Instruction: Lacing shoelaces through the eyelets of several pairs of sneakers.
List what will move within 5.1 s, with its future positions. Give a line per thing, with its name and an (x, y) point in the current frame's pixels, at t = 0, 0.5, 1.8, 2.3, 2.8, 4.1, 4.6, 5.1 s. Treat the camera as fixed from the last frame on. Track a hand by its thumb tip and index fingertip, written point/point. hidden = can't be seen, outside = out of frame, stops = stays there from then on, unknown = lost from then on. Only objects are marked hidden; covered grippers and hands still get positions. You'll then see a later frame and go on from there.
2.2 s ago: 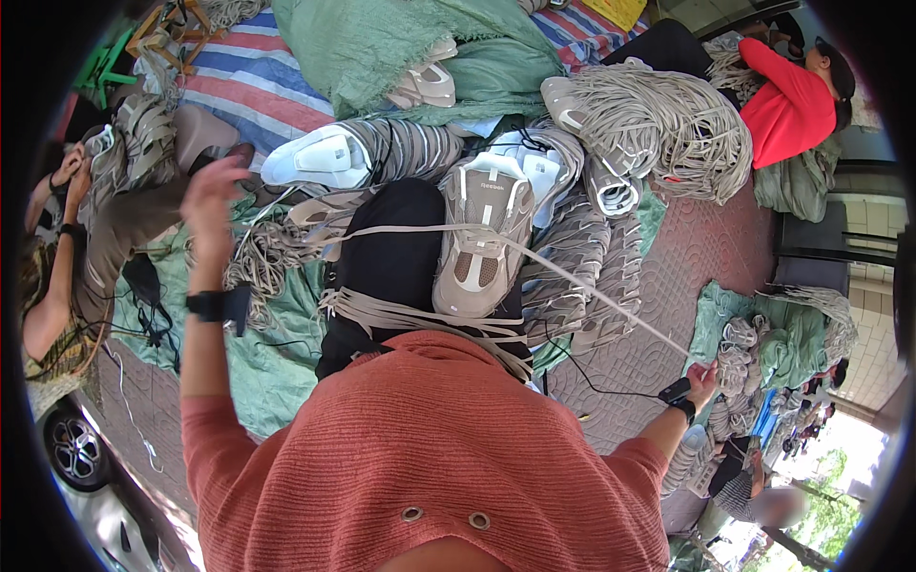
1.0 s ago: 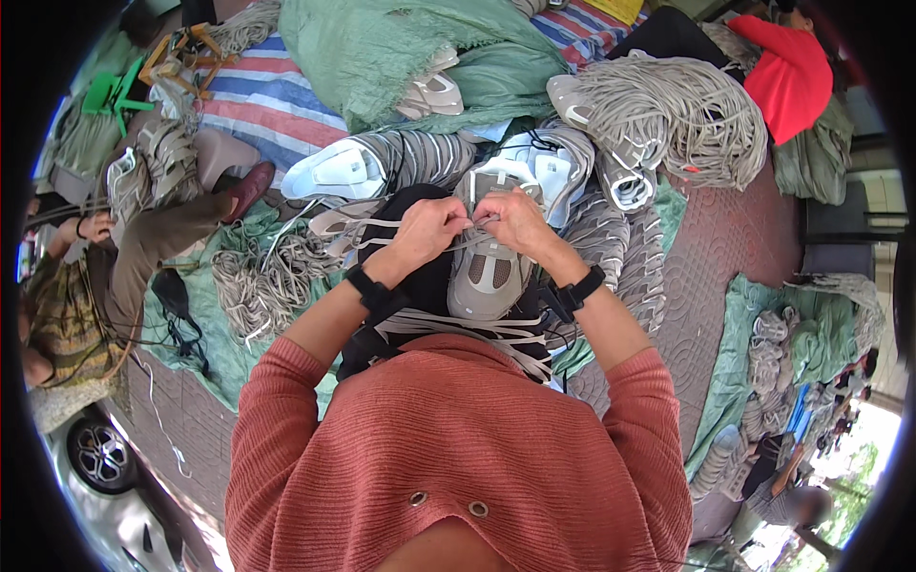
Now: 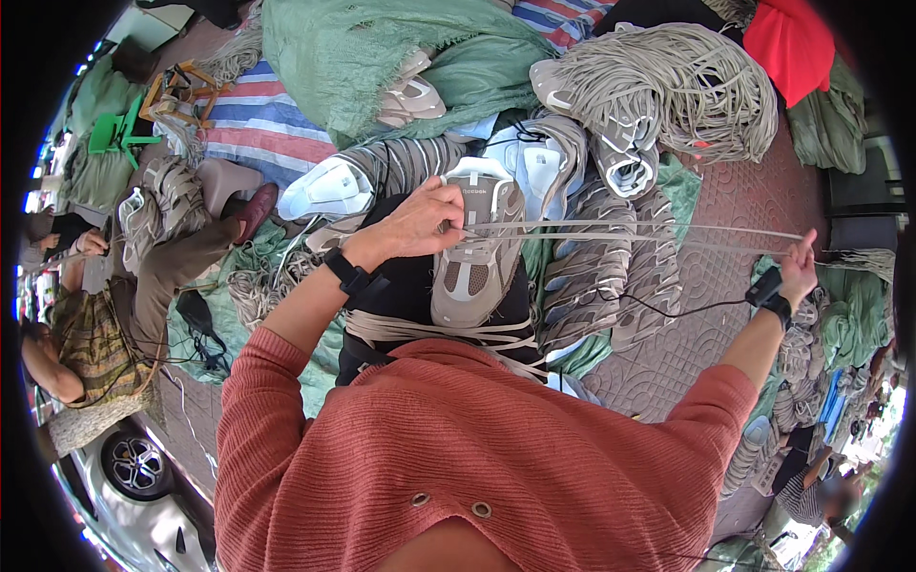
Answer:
flat beige shoelace: (522, 230) (505, 233) (493, 236) (488, 236) (443, 212) (451, 217) (484, 226) (468, 223)
left hand: (454, 238)/(451, 231) (478, 222)/(471, 212) (481, 228)/(489, 215) (484, 227)/(485, 225) (106, 122)/(102, 135) (366, 150)/(365, 143) (471, 215)/(475, 205) (412, 177)/(403, 177)
right hand: (807, 252)/(810, 245) (575, 201)/(565, 206) (508, 238)/(502, 248) (505, 231)/(513, 193) (502, 228)/(510, 219) (518, 225)/(511, 216) (524, 213)/(522, 212) (534, 234)/(533, 230)

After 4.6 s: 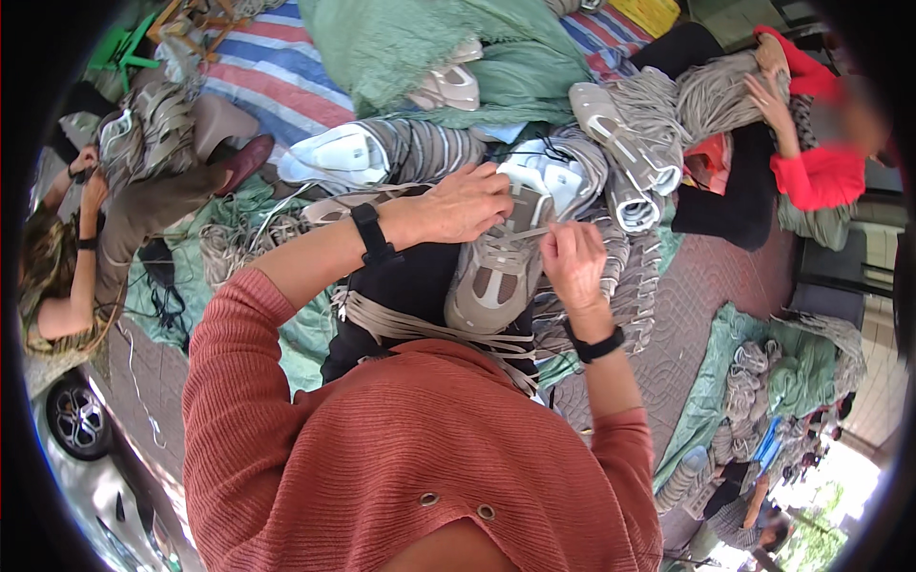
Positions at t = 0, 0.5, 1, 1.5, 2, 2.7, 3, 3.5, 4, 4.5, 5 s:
flat beige shoelace: (508, 236) (495, 231) (497, 233) (485, 212) (471, 205) (455, 197) (485, 233) (513, 245) (510, 247) (495, 238) (512, 247)
left hand: (496, 222)/(502, 213) (446, 171)/(437, 168) (470, 144)/(456, 160) (422, 62)/(437, 78) (277, 29)/(302, 22) (136, 103)/(151, 69) (166, 145)/(171, 132) (262, 153)/(267, 141) (467, 226)/(465, 223) (471, 225)/(463, 222) (461, 230)/(465, 225)
right hand: (550, 232)/(552, 232) (554, 254)/(555, 250) (548, 246)/(545, 242) (523, 244)/(528, 244) (522, 213)/(515, 214) (489, 225)/(499, 229) (599, 315)/(588, 314) (744, 354)/(739, 349) (604, 223)/(598, 214) (500, 225)/(494, 219) (556, 216)/(541, 208)

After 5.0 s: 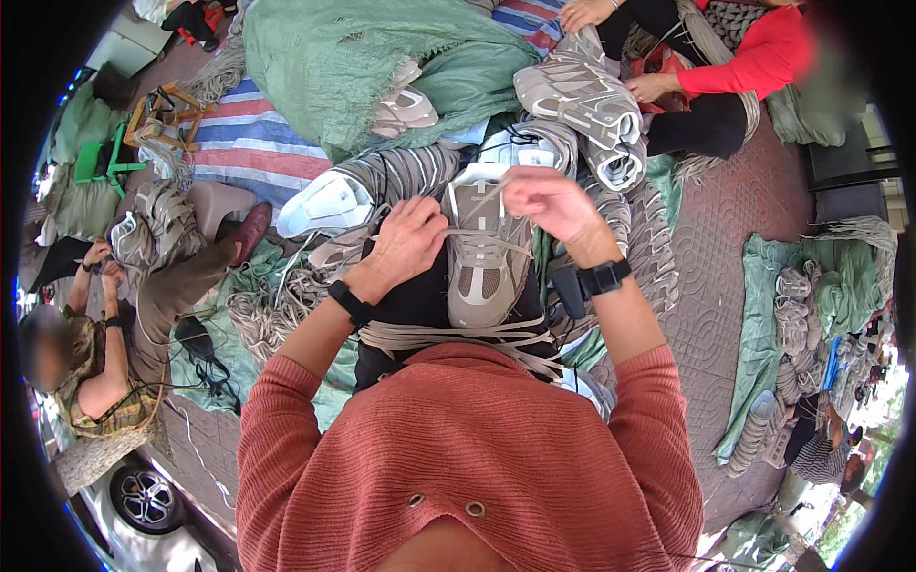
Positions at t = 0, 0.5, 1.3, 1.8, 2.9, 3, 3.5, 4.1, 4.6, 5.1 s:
taupe and white sneaker upper: (487, 249) (487, 246) (504, 233) (515, 237) (473, 260) (477, 257) (480, 257) (483, 257) (479, 253) (475, 254)
flat beige shoelace: (488, 237) (530, 225) (513, 223) (522, 223) (477, 243) (483, 242) (516, 247) (554, 236) (453, 204) (497, 225)
left hand: (440, 237)/(441, 231) (458, 229)/(461, 220) (469, 254)/(475, 216) (473, 274)/(471, 255) (468, 246)/(476, 229) (468, 246)/(476, 232) (463, 237)/(456, 229) (473, 245)/(466, 234) (419, 182)/(432, 191) (426, 183)/(436, 203)
right hand: (516, 195)/(501, 193) (781, 238)/(781, 235) (495, 162)/(489, 154) (521, 154)/(515, 140) (468, 174)/(469, 160) (467, 179)/(467, 166) (581, 116)/(598, 86) (726, 199)/(720, 169) (691, 156)/(659, 132) (779, 192)/(767, 172)

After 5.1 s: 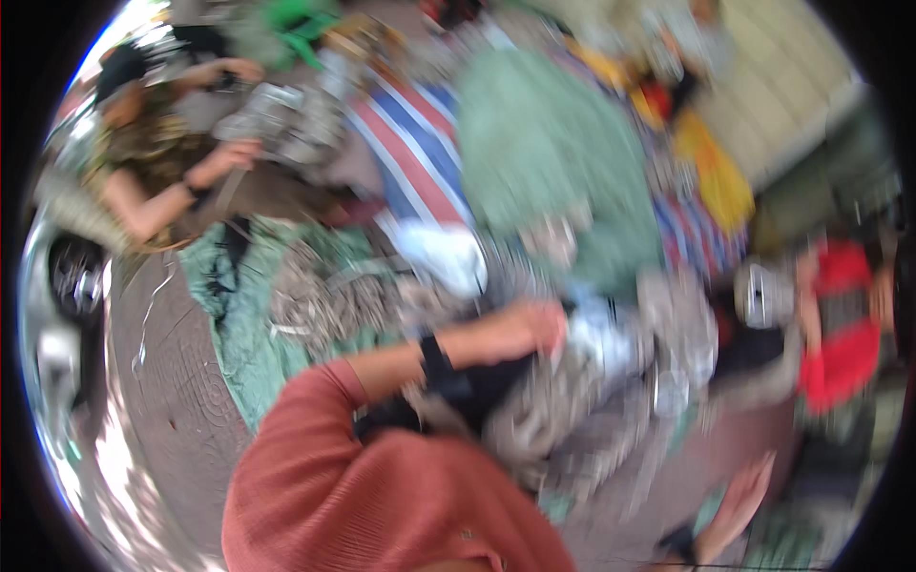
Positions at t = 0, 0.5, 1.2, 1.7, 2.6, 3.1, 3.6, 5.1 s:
flat beige shoelace: (581, 391) (583, 413) (541, 387) (549, 398) (549, 394) (515, 332) (545, 367) (582, 395)
left hand: (563, 326)/(556, 344) (543, 384)/(556, 386) (414, 217)/(399, 238) (555, 383)/(560, 379) (555, 372)/(563, 372) (383, 17)/(379, 10) (499, 200)/(506, 199) (563, 396)/(567, 392)
right hand: (767, 471)/(768, 453) (835, 513)/(834, 505) (682, 479)/(686, 474) (566, 406)/(567, 406) (565, 395)/(589, 365) (579, 390)/(594, 377) (576, 406)/(579, 400) (606, 398)/(607, 393)

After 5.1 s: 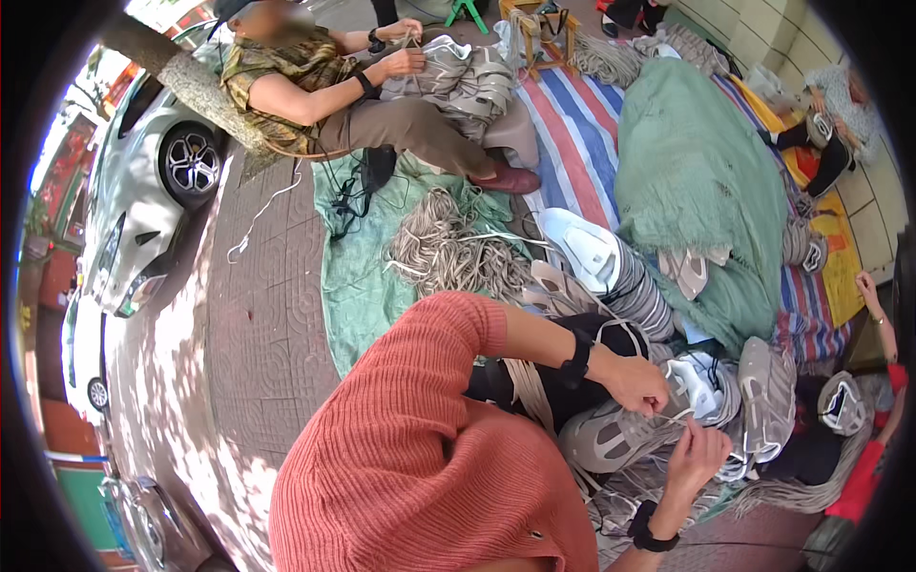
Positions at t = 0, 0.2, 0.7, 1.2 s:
flat beige shoelace: (661, 418) (645, 412) (642, 409) (639, 406)
left hand: (643, 412)/(647, 410) (655, 412)/(656, 401) (668, 414)/(664, 413) (639, 392)/(639, 393)
right hand: (682, 426)/(685, 423) (692, 415)/(691, 423) (664, 427)/(674, 417) (659, 424)/(662, 405)

